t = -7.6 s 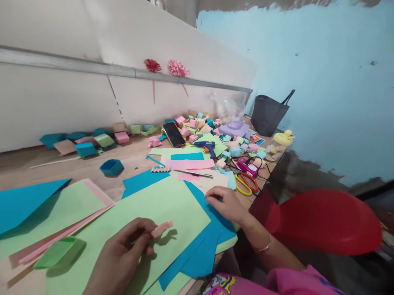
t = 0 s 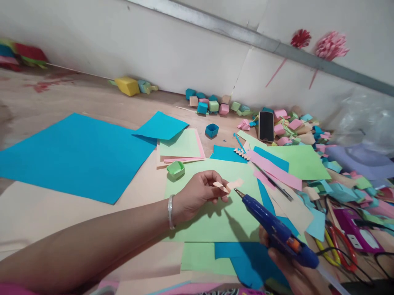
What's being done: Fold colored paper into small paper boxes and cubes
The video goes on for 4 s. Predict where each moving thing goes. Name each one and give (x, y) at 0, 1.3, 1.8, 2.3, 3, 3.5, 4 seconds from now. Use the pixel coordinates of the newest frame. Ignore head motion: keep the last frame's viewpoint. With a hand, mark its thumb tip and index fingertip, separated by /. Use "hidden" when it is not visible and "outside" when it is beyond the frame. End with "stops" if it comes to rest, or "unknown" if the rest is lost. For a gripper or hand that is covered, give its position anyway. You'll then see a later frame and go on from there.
small peach folded paper strip: (229, 186) (234, 188) (234, 187) (238, 192) (246, 210) (250, 217) (254, 219)
blue hot glue gun: (278, 231) (283, 228) (284, 230) (296, 216) (272, 201) (282, 204) (291, 205)
left hand: (232, 190)/(220, 189) (232, 200)/(221, 190) (234, 198)/(225, 194) (238, 200)/(228, 197) (238, 214)/(238, 208) (242, 221)/(246, 221) (236, 220)/(243, 225)
right hand: (274, 248)/(272, 233) (277, 235)/(272, 226) (274, 240)/(269, 235) (277, 228)/(274, 219) (242, 223)/(255, 195) (247, 216)/(255, 212) (252, 222)/(264, 200)

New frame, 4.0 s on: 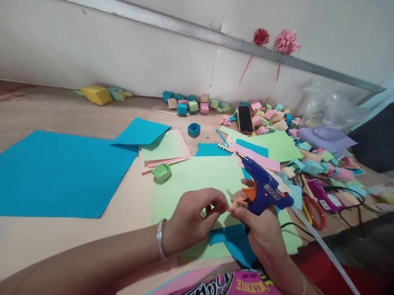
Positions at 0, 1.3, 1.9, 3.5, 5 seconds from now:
small peach folded paper strip: (236, 203) (230, 213) (227, 213) (214, 184) (212, 183)
blue hot glue gun: (265, 184) (259, 186) (252, 186) hidden hidden
left hand: (221, 207)/(227, 210) (227, 214)/(235, 209) (228, 213)/(230, 216) (215, 189)/(215, 181) (216, 188)/(213, 190)
right hand: (234, 205)/(245, 185) (235, 201)/(243, 187) (233, 202)/(236, 188) unknown

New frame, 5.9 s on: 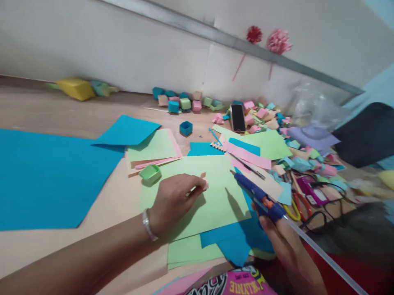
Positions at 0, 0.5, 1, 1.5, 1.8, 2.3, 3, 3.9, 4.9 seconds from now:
small peach folded paper strip: (204, 182) (206, 181) (154, 124) (126, 119) (151, 129) (157, 130) (161, 142) (168, 141) (169, 144)
blue hot glue gun: hidden (286, 145) (272, 151) (272, 155) stops
small green paper box: (150, 175) (150, 175) (150, 175) (167, 152) (177, 140) (189, 136) (185, 152) (184, 153) (179, 153)
left hand: (206, 186)/(207, 188) (208, 185)/(208, 187) (160, 132)/(145, 120) (132, 130)/(122, 119) (151, 135)/(154, 120) (158, 142)/(153, 142) (151, 151)/(163, 154) (157, 159)/(173, 155) (160, 160)/(173, 156)

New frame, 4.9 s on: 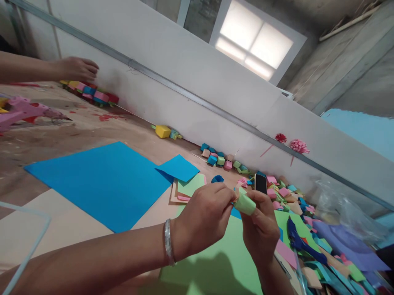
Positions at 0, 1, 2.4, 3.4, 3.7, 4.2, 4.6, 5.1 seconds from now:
small peach folded paper strip: (236, 194) (239, 198) (257, 204) (260, 209) (261, 212) (264, 211) (258, 213) (257, 215)
small green paper box: (245, 203) (261, 205) (272, 211) (285, 219) (290, 223) (293, 223) (287, 222) (286, 223)
left hand: (230, 203)/(238, 204) (233, 208)/(240, 210) (240, 205)/(258, 202) (243, 208)/(264, 210) (243, 210)/(264, 211) (243, 209)/(263, 211) (240, 209)/(254, 219) (242, 213)/(248, 224)
right hand: (243, 206)/(238, 203) (243, 209)/(240, 204) (255, 205)/(252, 198) (255, 212)/(246, 200) (255, 213)/(245, 199) (260, 214)/(253, 201) (252, 211)/(251, 206) (254, 212)/(252, 212)

